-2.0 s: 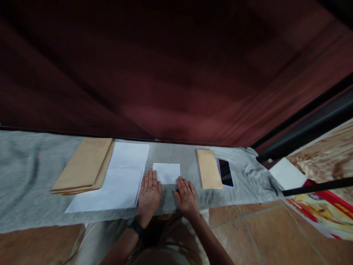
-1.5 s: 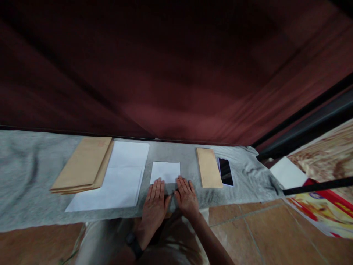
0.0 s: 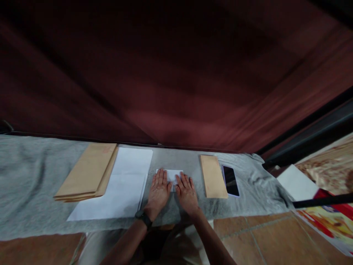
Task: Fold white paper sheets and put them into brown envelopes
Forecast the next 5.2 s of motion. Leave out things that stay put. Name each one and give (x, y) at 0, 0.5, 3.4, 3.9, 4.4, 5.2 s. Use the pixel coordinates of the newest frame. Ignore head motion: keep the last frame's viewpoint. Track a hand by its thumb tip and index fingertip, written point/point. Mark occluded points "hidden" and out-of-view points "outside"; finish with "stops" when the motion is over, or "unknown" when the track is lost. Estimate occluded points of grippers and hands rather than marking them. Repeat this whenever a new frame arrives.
left hand: (170, 184)/(166, 171) (170, 185)/(164, 172) (164, 185)/(160, 184) (157, 187)/(155, 179) (164, 197)/(164, 185) (162, 207)/(163, 191)

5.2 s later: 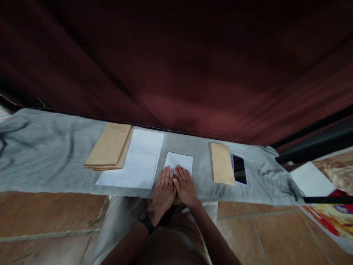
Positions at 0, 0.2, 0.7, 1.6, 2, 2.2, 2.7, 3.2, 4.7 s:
left hand: (172, 185)/(173, 171) (174, 184)/(170, 171) (179, 183)/(178, 169) (178, 183)/(180, 170) (175, 176)/(175, 163) (172, 173)/(171, 161) (177, 167)/(178, 156) (176, 167)/(175, 155) (178, 167)/(175, 155)
right hand: (176, 180)/(174, 170) (181, 182)/(182, 170) (185, 183)/(187, 171) (180, 177)/(180, 167) (181, 175)/(182, 165) (185, 174)/(186, 164) (182, 168)/(182, 160) (182, 166)/(184, 158) (187, 178)/(190, 168)

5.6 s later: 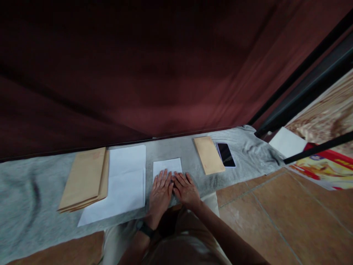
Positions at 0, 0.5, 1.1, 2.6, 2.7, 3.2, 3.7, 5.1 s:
left hand: (171, 185)/(171, 173) (169, 192)/(161, 178) (166, 183)/(165, 170) (171, 172)/(167, 161) (169, 172)/(165, 162) (166, 175)/(158, 165) (165, 179)/(156, 170) (159, 185)/(157, 175)
right hand: (174, 189)/(171, 179) (174, 189)/(171, 178) (169, 179)/(166, 169) (177, 171)/(177, 162) (176, 171)/(177, 161) (177, 171)/(177, 161) (177, 171)/(177, 161) (178, 181)/(178, 169)

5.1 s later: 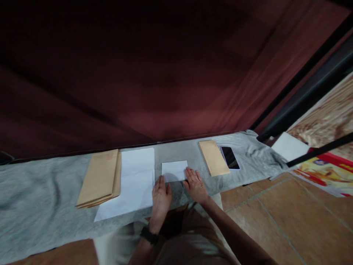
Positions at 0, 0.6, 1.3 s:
left hand: (167, 185)/(165, 176) (168, 176)/(164, 171) unknown
right hand: (185, 181)/(185, 170) (181, 183)/(181, 171) (189, 168)/(187, 166)

